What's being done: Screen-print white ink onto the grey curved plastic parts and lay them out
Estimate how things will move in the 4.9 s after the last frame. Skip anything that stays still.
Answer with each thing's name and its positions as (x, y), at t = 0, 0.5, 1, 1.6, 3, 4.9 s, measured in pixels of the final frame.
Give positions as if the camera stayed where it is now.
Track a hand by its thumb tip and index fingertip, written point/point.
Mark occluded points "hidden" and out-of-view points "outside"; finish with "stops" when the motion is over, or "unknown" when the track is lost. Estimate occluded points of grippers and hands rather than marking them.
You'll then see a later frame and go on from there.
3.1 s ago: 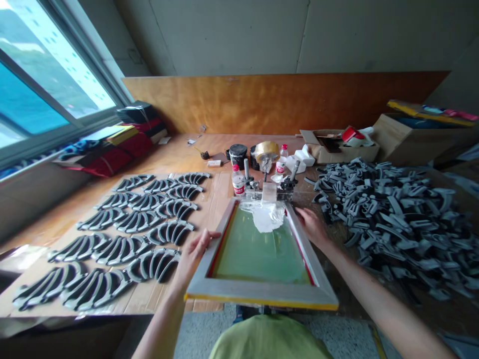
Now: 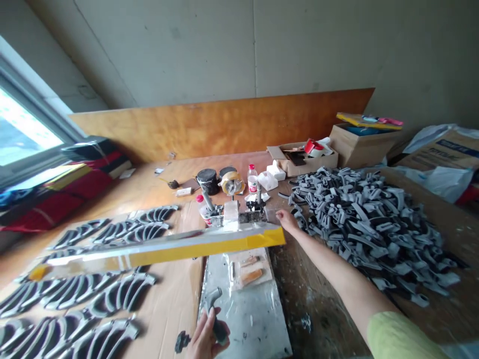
crumpled white tissue: (257, 198) (269, 204) (284, 211) (281, 257) (236, 281) (288, 226)
grey curved plastic part: (216, 313) hidden hidden (246, 314) (233, 306) (253, 311)

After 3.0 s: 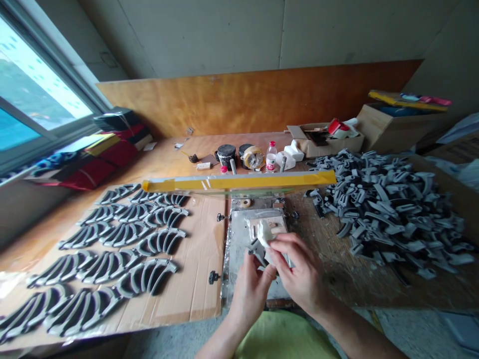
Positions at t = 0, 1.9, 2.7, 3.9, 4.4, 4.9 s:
aluminium screen-printing frame with green mesh: (243, 184) (243, 184) (243, 184) (243, 184) (246, 186) (248, 252)
crumpled white tissue: (264, 233) (305, 202) (268, 178) stops
grey curved plastic part: (258, 255) (279, 258) (304, 235) (267, 229) hidden hidden
left hand: (272, 261)/(265, 263) (287, 254)/(281, 260) (312, 233)/(307, 240) (252, 257)/(254, 256) (182, 198)/(193, 197) (199, 250)/(208, 245)
right hand: (275, 246)/(268, 246) (301, 196)/(302, 200) (302, 189)/(303, 187) (274, 231)/(272, 229) (254, 244)/(247, 228) unknown

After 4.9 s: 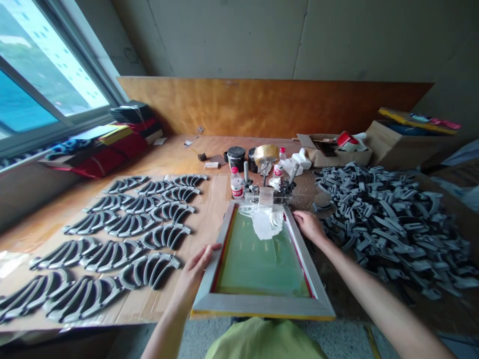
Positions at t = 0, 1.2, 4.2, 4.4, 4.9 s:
small ink squeegee: (266, 196) (273, 237) (266, 202) (265, 203) (269, 198)
left hand: (213, 247)/(218, 244) (224, 261)/(223, 254) (219, 256)/(218, 248) (224, 260)/(219, 250) (219, 252)/(222, 247)

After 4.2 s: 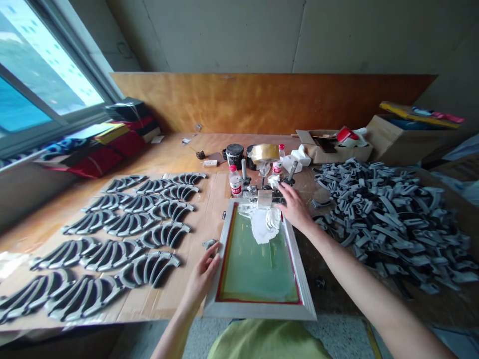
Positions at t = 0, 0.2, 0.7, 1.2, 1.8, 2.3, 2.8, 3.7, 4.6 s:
aluminium screen-printing frame with green mesh: (259, 255) (258, 254) (259, 254) (262, 218) (269, 186) (269, 185) (269, 185) (261, 246) (258, 254)
small ink squeegee: (265, 199) (264, 201) (267, 196) (268, 190) (268, 190) (268, 190) (268, 190) (268, 190) (265, 221)
grey curved plastic part: hidden hidden hidden hidden (272, 235) (265, 247) (271, 233) hidden hidden
left hand: (218, 254)/(217, 246) (223, 258)/(219, 248) (217, 251)/(221, 246) (203, 207)/(214, 204) (210, 194)/(214, 194) (253, 220)/(256, 232) (221, 233)/(222, 234) (207, 233)/(215, 236) (225, 256)/(222, 249)
right hand: (280, 204)/(278, 190) (267, 206)/(262, 200) (271, 199)/(268, 182) unknown

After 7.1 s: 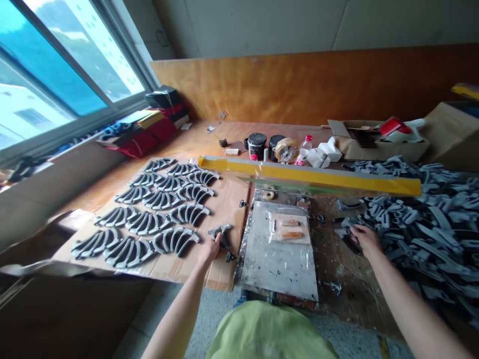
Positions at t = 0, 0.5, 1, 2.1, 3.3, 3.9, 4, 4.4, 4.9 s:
aluminium screen-printing frame with green mesh: (299, 177) (299, 177) (281, 231) (273, 246) (299, 178) stops
small ink squeegee: (287, 183) (287, 183) (287, 183) (282, 221) hidden hidden hidden hidden hidden
grey curved plastic part: (347, 237) (282, 227) hidden hidden (286, 225) (204, 250) (202, 251) (209, 239) (212, 240)
grey curved plastic part: hidden hidden hidden hidden hidden hidden (344, 237) (320, 224) (278, 225)
left hand: (222, 233)/(221, 242) (223, 192)/(228, 198) (222, 208)/(234, 211) (239, 240)/(239, 234) (255, 218)/(260, 223) (212, 245)/(221, 262) (207, 244)/(213, 261) (220, 240)/(218, 256) (222, 198)/(227, 203)
right hand: (348, 222)/(350, 225) (287, 231)/(281, 228) (310, 218)/(302, 212) (290, 223)/(282, 223) (292, 229)/(292, 227) (331, 244)/(327, 244) (345, 248)/(343, 247) (323, 233)/(321, 226) (285, 234)/(279, 222)

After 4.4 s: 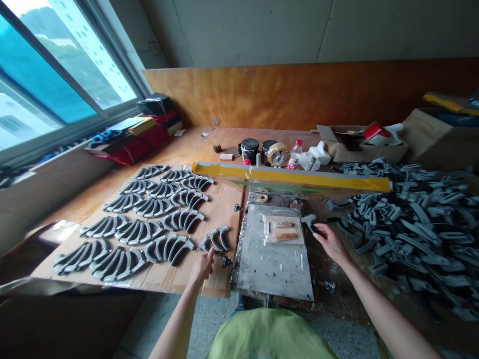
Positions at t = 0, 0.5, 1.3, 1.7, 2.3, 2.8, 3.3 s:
aluminium screen-printing frame with green mesh: (286, 179) (286, 179) (267, 247) (266, 246) (267, 249) (274, 218) (269, 183)
small ink squeegee: hidden hidden (276, 199) (280, 231) (282, 219) (277, 185) hidden
grey curved plastic part: (313, 224) (273, 228) hidden hidden hidden hidden (265, 233)
left hand: (215, 246)/(214, 262) (216, 202)/(221, 207) (234, 245)/(229, 236) (233, 246)/(233, 240) (234, 244)/(232, 240) (215, 202)/(226, 203) (258, 234)/(262, 242)
right hand: (316, 233)/(314, 226) (279, 236)/(273, 224) (281, 204)/(278, 194) (290, 230)/(283, 234) (282, 223)/(279, 221) (312, 198)/(310, 197) (272, 242)/(273, 241)

